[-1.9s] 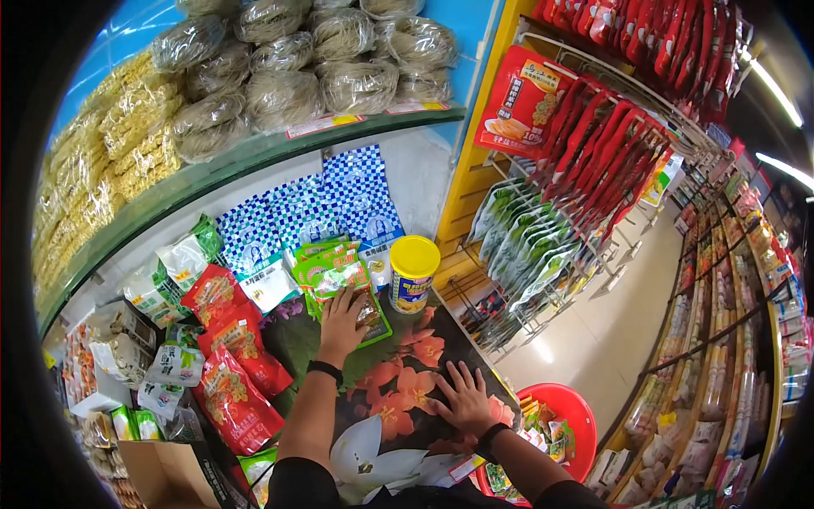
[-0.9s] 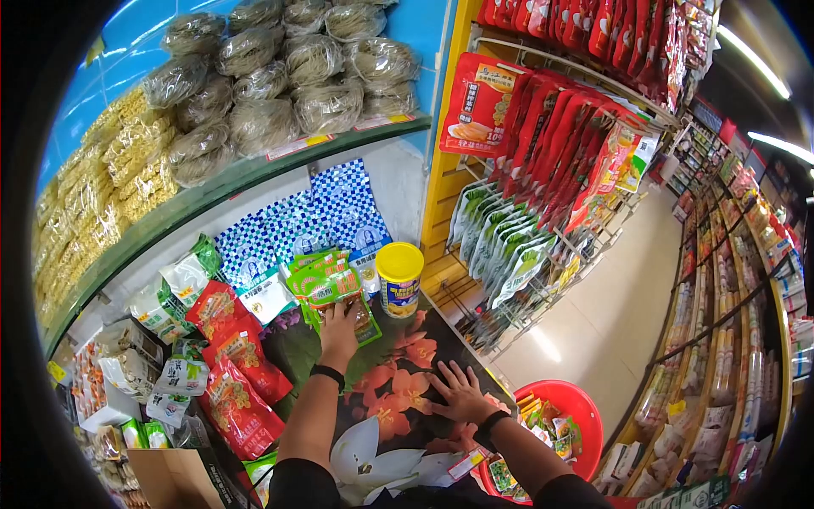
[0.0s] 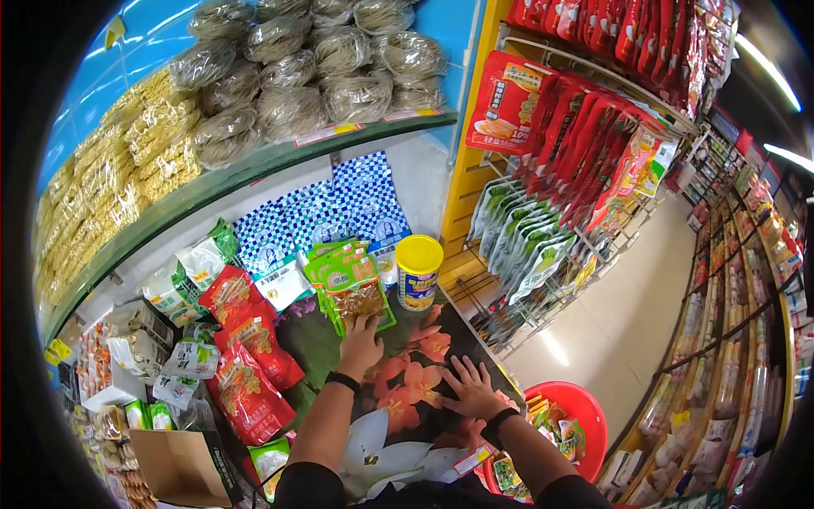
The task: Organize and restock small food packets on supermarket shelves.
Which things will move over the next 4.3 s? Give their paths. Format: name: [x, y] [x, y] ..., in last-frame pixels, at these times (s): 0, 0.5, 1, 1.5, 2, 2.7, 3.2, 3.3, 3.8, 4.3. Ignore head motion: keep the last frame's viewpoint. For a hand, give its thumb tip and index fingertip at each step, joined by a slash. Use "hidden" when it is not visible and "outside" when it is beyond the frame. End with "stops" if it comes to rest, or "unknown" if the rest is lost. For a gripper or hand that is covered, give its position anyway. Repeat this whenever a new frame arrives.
left hand: [380, 340]/[375, 316] [378, 343]/[373, 319] [375, 336]/[371, 323] [348, 304]/[313, 286] [345, 306]/[309, 286] [364, 453]/[356, 437] [396, 471]/[390, 457] [401, 473]/[395, 458] [397, 490]/[390, 475] [407, 488]/[394, 469]

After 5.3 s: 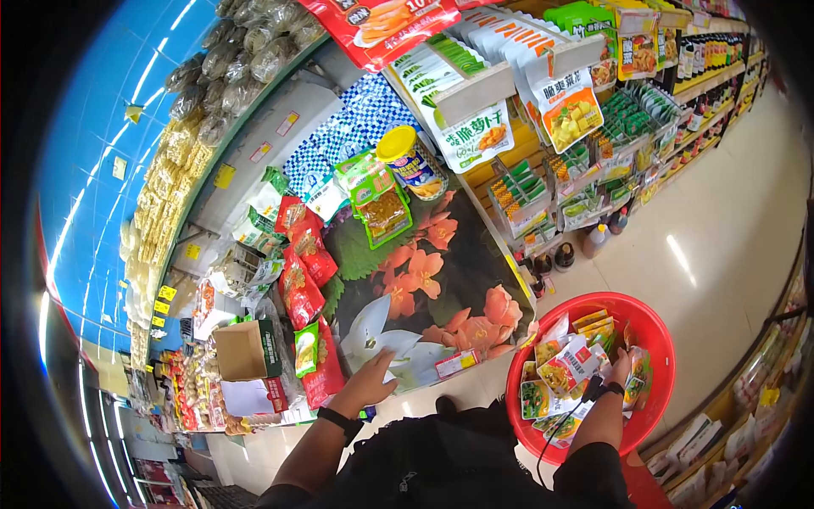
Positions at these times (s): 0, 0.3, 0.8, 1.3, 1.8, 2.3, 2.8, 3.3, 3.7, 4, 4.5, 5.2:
green pickle packet: [622, 341] [632, 346] [624, 329] [421, 347] [385, 351] [369, 325] [320, 308] [323, 303] [352, 271] [370, 217] [388, 225] [377, 224]
left hand: [396, 383]/[392, 352] [397, 382]/[392, 352] [400, 370]/[397, 343] [394, 372]/[401, 353] [384, 376]/[392, 361] [364, 345]/[368, 331] [319, 327]/[322, 314] [328, 322]/[329, 310] [349, 314]/[354, 304] stops
right hand: [619, 348]/[629, 344] [628, 352]/[634, 342] [623, 355]/[625, 335] [453, 380]/[445, 374] [422, 376]/[409, 367] [397, 361]/[385, 339] [342, 335]/[333, 315] [334, 327]/[328, 309] [367, 282]/[363, 268] [390, 224]/[384, 213] [407, 230]/[401, 214] [379, 250]/[377, 222]

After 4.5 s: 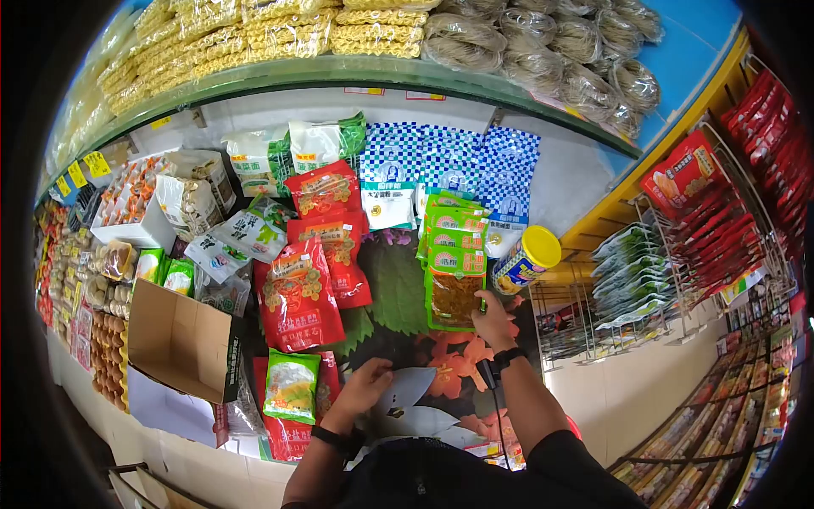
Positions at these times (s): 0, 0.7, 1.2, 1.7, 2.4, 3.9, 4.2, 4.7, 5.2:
stack of green pickle packets: [454, 232] [454, 232] [455, 249] [452, 254] [447, 291] [404, 420] [400, 417] [402, 409] [394, 414]
left hand: [389, 376]/[388, 366] [392, 374]/[391, 366] [432, 262]/[409, 239] [442, 252]/[420, 228] [448, 286]/[443, 258] [381, 421]/[381, 390] [373, 410]/[373, 396] [364, 412]/[362, 401] [357, 425]/[355, 418]
right hand: [476, 311]/[478, 293] [445, 318]/[456, 288] [446, 307]/[487, 266] [450, 286]/[490, 254] [447, 305]/[470, 281] [397, 416]/[405, 392] [413, 427]/[414, 385] [424, 445]/[443, 396] [448, 419]/[450, 413]

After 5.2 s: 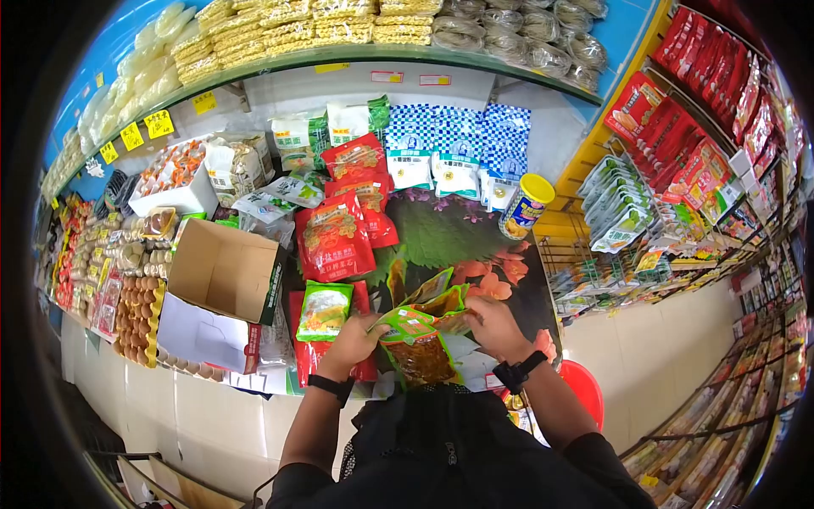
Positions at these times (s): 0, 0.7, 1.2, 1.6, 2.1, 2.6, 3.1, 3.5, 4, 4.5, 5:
stack of green pickle packets: [420, 331] [408, 331] [406, 323] [408, 316] [412, 318] [424, 335] [442, 322] [428, 333] [421, 330] [419, 329] [421, 318]
left hand: [387, 328]/[385, 325] [383, 320]/[379, 316] [390, 305]/[376, 307] [387, 306]/[383, 300] [391, 313]/[388, 303] [402, 327]/[404, 311] [421, 324]/[423, 310] [408, 332]/[407, 319] [407, 342]/[402, 316] [411, 354]/[415, 311] [406, 347]/[401, 316]
right hand: [469, 318]/[470, 310] [450, 367]/[465, 368] [437, 360]/[449, 359] [433, 350]/[443, 346] [448, 341]/[455, 334] [444, 358]/[452, 342] [482, 332]/[487, 311] [462, 343]/[467, 321] [446, 341]/[434, 308] [436, 344]/[418, 314] [434, 345]/[430, 306]

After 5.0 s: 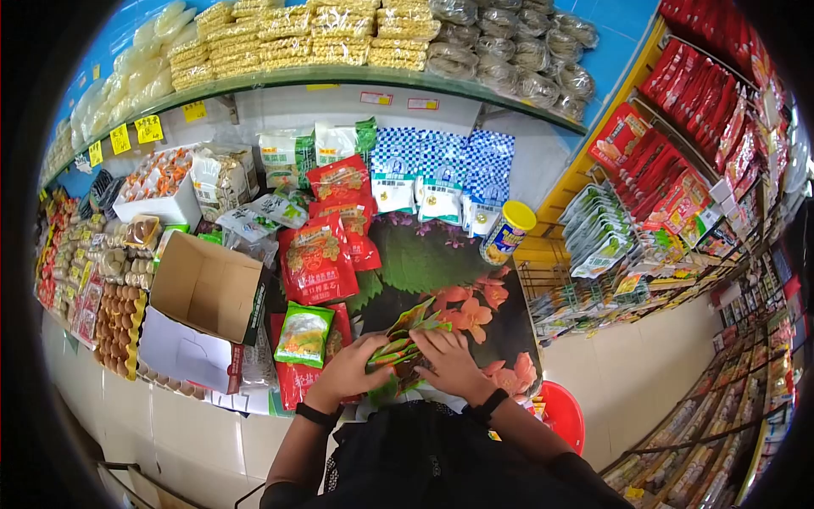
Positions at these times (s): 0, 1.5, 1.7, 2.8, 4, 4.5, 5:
stack of green pickle packets: [406, 344] [413, 352] [414, 351] [422, 358] [455, 377] [447, 341] [457, 304]
left hand: [392, 371]/[386, 341] [385, 383]/[389, 361] [393, 392]/[388, 361] [397, 382]/[393, 372] [440, 357]/[445, 347] [457, 305]/[461, 301] [478, 276]/[486, 269]
right hand: [418, 370]/[414, 332] [430, 375]/[425, 346] [430, 374]/[425, 346] [436, 381]/[432, 356] [518, 361]/[483, 363] [468, 364]/[460, 357] [464, 332]/[456, 327]

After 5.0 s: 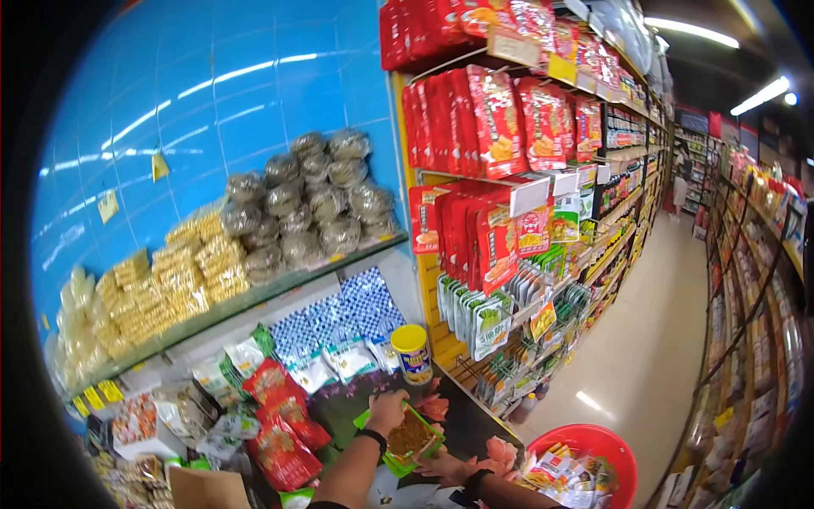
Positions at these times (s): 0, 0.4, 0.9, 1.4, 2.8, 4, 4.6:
bunch of red seasoning packets: [477, 238] [477, 238] [477, 238] [477, 238] [445, 226] stops
left hand: [402, 408]/[406, 398] [393, 459]/[383, 434] [395, 484]/[386, 468] [403, 499]/[387, 480] [401, 498]/[393, 475] [399, 498]/[395, 472] [406, 508]/[394, 488]
right hand: [414, 459]/[414, 454] [409, 455]/[407, 455] [426, 461]/[421, 458] [432, 466]/[425, 460] [436, 249]/[456, 200] [439, 318]/[450, 268] [520, 360]/[512, 326]

